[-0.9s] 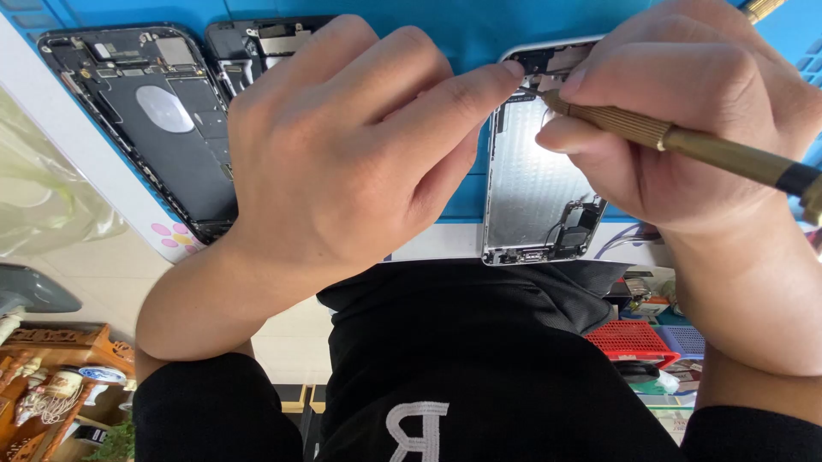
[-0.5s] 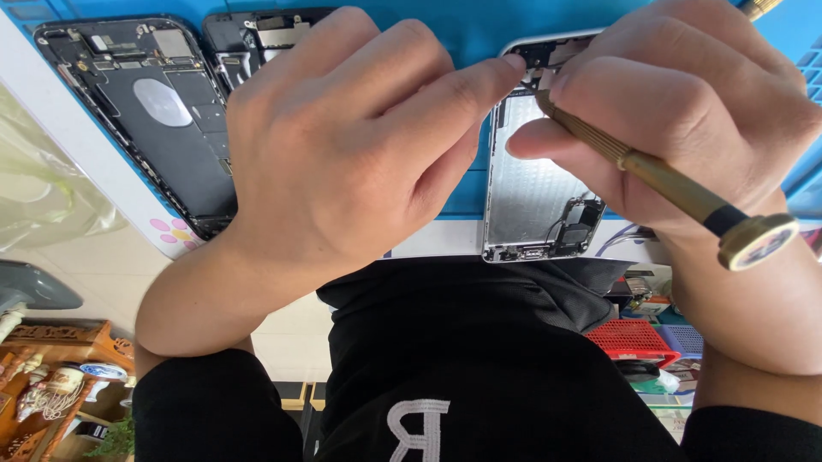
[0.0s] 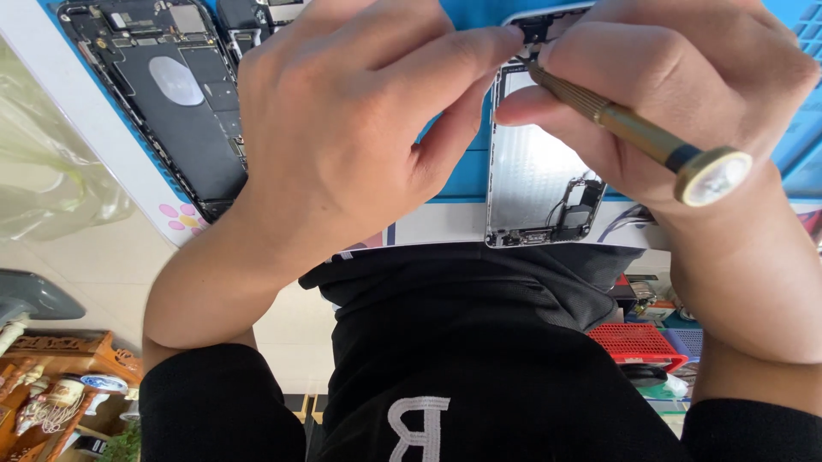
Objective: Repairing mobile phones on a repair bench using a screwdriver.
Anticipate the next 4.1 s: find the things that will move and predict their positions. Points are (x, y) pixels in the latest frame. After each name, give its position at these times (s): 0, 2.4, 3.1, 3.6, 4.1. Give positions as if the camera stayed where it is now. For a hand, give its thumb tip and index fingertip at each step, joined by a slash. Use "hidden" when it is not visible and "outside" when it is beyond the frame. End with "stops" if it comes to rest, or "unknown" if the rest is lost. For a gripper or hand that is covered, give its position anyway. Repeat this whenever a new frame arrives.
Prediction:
brass precision screwdriver: (623, 123) hidden hidden (674, 57) (689, 77)
silver phone housing with black components: (546, 148) (525, 127) (521, 128) (526, 146) (525, 146)
left hand: (436, 97)/(486, 55) (403, 118)/(460, 91) (475, 134)/(485, 130) (523, 180)/(537, 132) (505, 145)/(514, 139)

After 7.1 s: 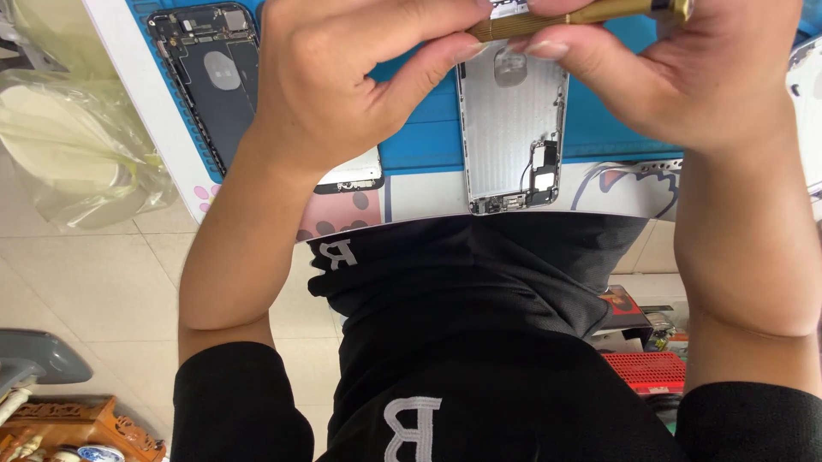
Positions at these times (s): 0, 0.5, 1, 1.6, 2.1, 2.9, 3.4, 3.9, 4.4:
brass precision screwdriver: (572, 14) outside outside (554, 21) outside outside outside outside outside
silver phone housing with black components: (512, 113) (514, 116) (516, 117) (504, 116) (514, 117) (507, 68) (496, 56) (494, 51) (492, 47)
left hand: (453, 54)/(466, 15) outside (427, 11)/outside (467, 23)/outside (460, 11)/outside (443, 94)/(445, 1) (464, 111)/(461, 28) (455, 112)/(452, 23) (456, 109)/(453, 15)

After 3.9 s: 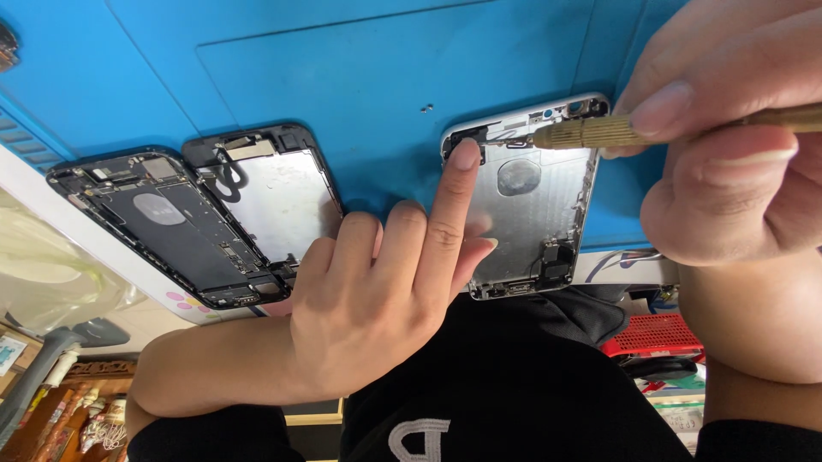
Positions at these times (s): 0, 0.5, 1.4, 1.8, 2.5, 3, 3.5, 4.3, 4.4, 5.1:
brass precision screwdriver: (713, 124) (702, 120) (669, 124) (634, 123) (668, 136) (652, 123) (655, 30) (645, 171) (644, 165) (692, 132)
silver phone housing with black components: (527, 200) (524, 196) (522, 206) (519, 204) (514, 201) (503, 189) (503, 214) (493, 231) (494, 230) (499, 241)
tiny screw: (424, 109) (424, 109) (424, 109) (420, 93) (465, 136) (473, 121) (445, 92) hidden hidden hidden
left hand: (474, 239)/(467, 157) (475, 235)/(468, 148) (472, 236)/(467, 147) (472, 231)/(470, 143) (466, 232)/(462, 148) (460, 227)/(457, 135) (458, 232)/(446, 152) (463, 250)/(450, 164) (463, 251)/(451, 164) (464, 256)/(448, 178)
right hand: (712, 150)/(673, 104) (722, 143)/(681, 106) (647, 149)/(619, 90) (593, 149)/(600, 105) (604, 201)/(608, 105) (626, 193)/(622, 96) (757, 126)/(750, 59) (520, 178)/(567, 123) (517, 177)/(563, 120) (627, 190)/(620, 135)

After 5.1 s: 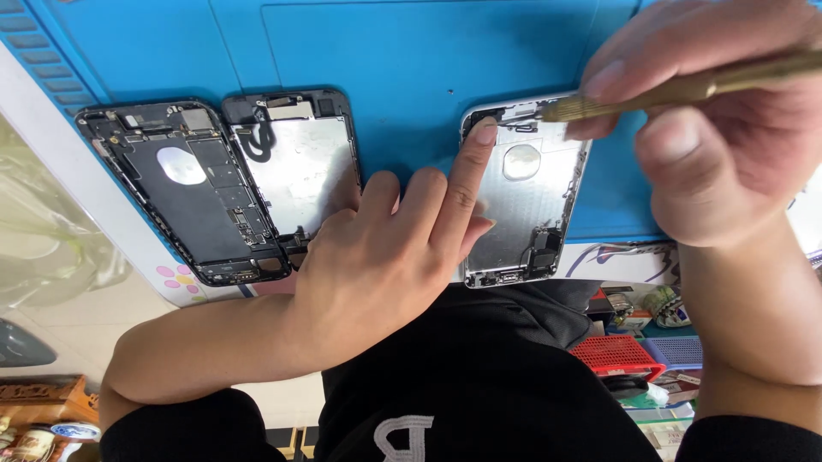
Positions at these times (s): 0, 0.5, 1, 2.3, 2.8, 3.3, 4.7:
brass precision screwdriver: (687, 89) (655, 139) (641, 138) (648, 138) (643, 135) (655, 133) (642, 82)
silver phone housing with black components: (520, 193) (524, 186) (523, 181) (533, 175) (528, 173) stops
left hand: (477, 220)/(484, 131) (474, 218)/(489, 123) (473, 213)/(487, 120) (478, 193)/(448, 153) (477, 187)/(456, 122) (468, 188)/(457, 121) (475, 200)/(490, 112)
right hand: (639, 131)/(628, 99) (592, 136)/(603, 108) (586, 132)/(592, 108) (587, 129)/(597, 104) (598, 131)/(602, 104) (611, 131)/(616, 103) (604, 101)/(571, 89)

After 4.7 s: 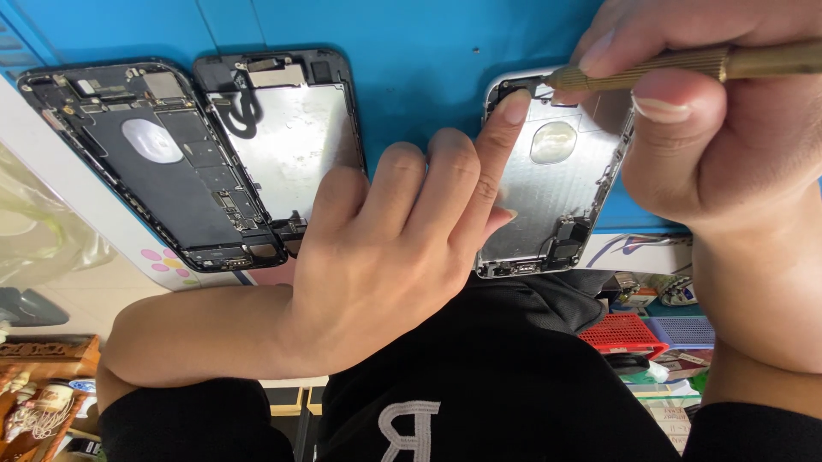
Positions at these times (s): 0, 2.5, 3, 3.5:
brass precision screwdriver: (706, 64) (729, 78) hidden hidden
silver phone housing with black components: (547, 175) (565, 173) stops
left hand: (489, 196)/(511, 97) (475, 204)/(446, 156) (472, 199)/(444, 160) (476, 205)/(447, 154)
right hand: (658, 91)/(610, 68) (734, 94)/(677, 76) unknown

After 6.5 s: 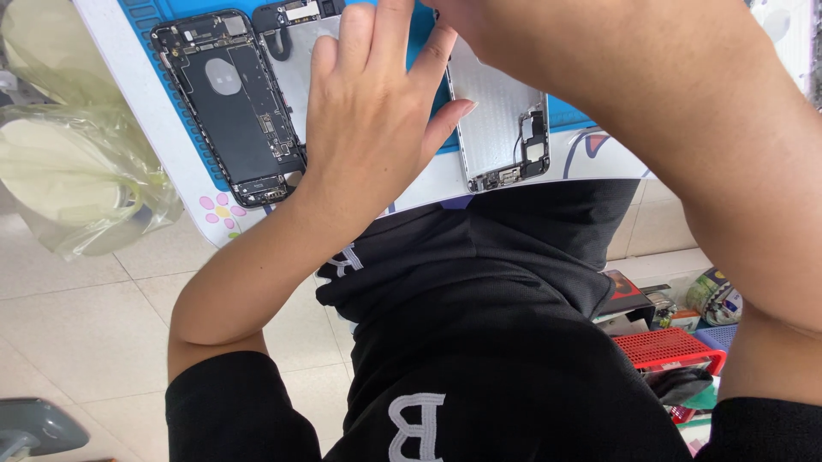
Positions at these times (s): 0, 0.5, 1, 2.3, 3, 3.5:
silver phone housing with black components: (501, 105) (500, 97) (509, 80) (513, 72) stops
tiny screw: outside outside outside outside (429, 7) (435, 10)
left hand: (461, 107)/(442, 24) (460, 99)/(438, 18) (464, 92)/outside (409, 20)/outside outside outside

